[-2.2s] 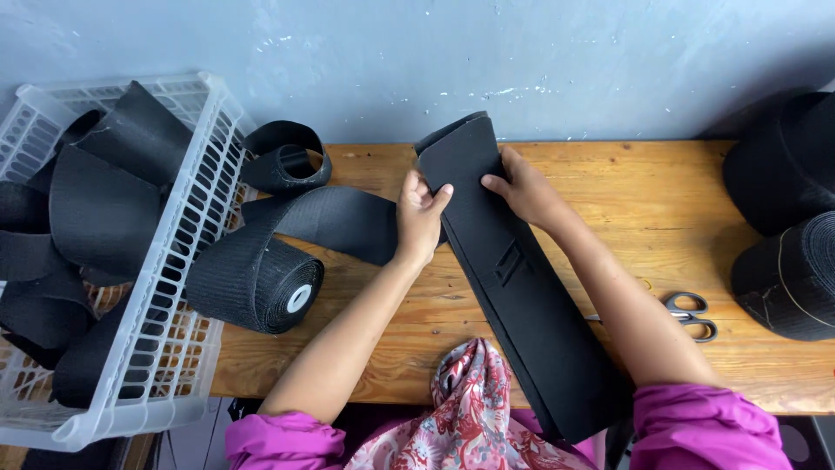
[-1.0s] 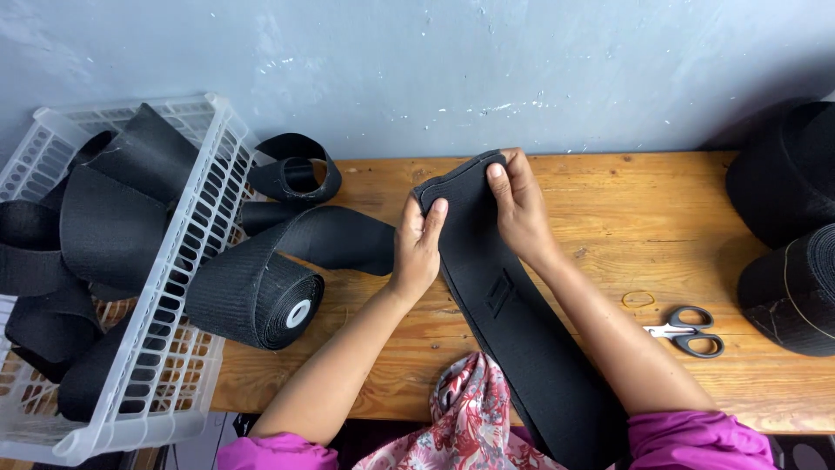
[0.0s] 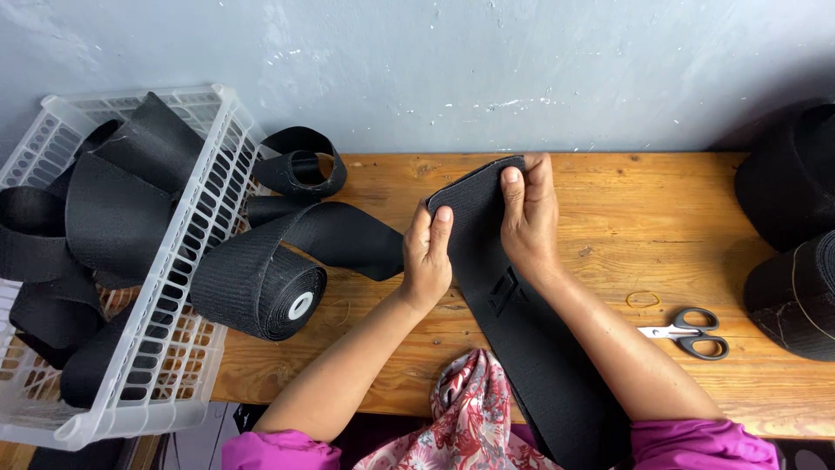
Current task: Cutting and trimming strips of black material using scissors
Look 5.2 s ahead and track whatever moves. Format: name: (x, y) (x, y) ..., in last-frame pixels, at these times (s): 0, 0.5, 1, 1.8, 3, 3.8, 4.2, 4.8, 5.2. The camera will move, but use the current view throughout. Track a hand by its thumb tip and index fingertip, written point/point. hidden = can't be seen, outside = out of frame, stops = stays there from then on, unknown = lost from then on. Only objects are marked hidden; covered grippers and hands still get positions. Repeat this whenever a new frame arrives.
left hand: (441, 213)/(453, 214) (434, 212)/(447, 202) (436, 196)/(449, 196) (470, 191)/(462, 191) (471, 188)/(467, 188) (442, 203)/(459, 211) (462, 181)/(468, 164) (466, 187)/(466, 172) (475, 186)/(471, 169)
right hand: (514, 167)/(511, 172) (512, 168)/(512, 178) (514, 172)/(515, 180) (503, 174)/(503, 183) (503, 174)/(504, 185) (524, 158)/(526, 172) (500, 174)/(504, 184) stops

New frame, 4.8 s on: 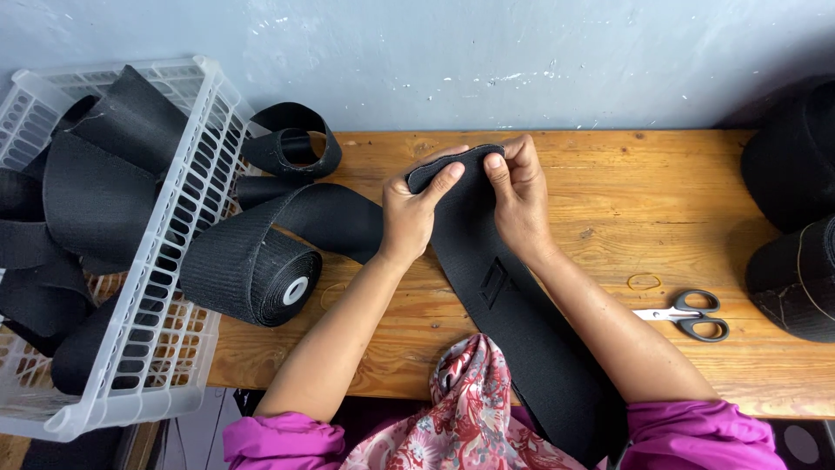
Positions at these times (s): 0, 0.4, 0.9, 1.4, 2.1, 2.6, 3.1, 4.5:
left hand: (465, 166)/(464, 150) (474, 165)/(470, 146) (480, 149)/(486, 137) (482, 149)/(489, 137) (489, 148)/(493, 139) (488, 145)/(490, 138) (489, 147)/(488, 134) (478, 149)/(480, 143)
right hand: (497, 155)/(500, 165) (495, 155)/(498, 165) (493, 154)/(495, 162) (499, 149)/(494, 157) (506, 146)/(498, 155) (497, 149)/(495, 154) (495, 145)/(493, 150) (664, 298)/(629, 273)

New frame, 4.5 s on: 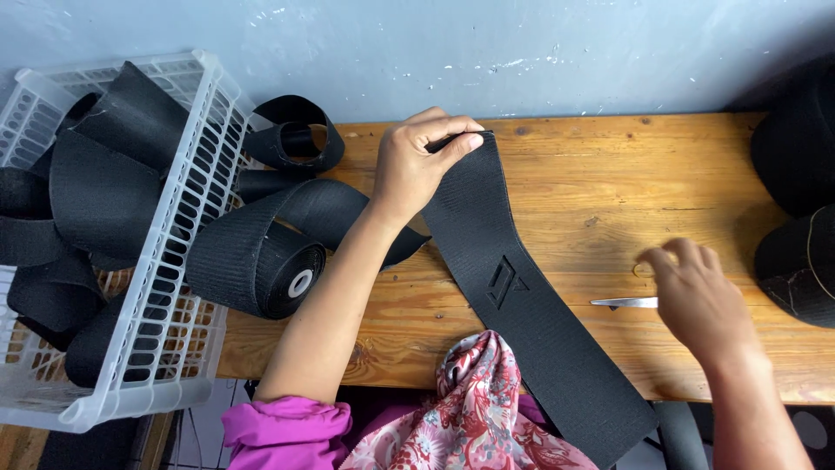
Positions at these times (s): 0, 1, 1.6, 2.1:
black-handled scissors: (648, 303) (593, 258) (651, 213) (570, 176)
left hand: (478, 137)/(481, 131) (476, 139)/(478, 134) (482, 142)/(484, 136) (504, 149)/(505, 138)
right hand: (671, 285)/(635, 261) (611, 284)/(630, 255) (646, 244)/(637, 231) (564, 233)/(574, 201)

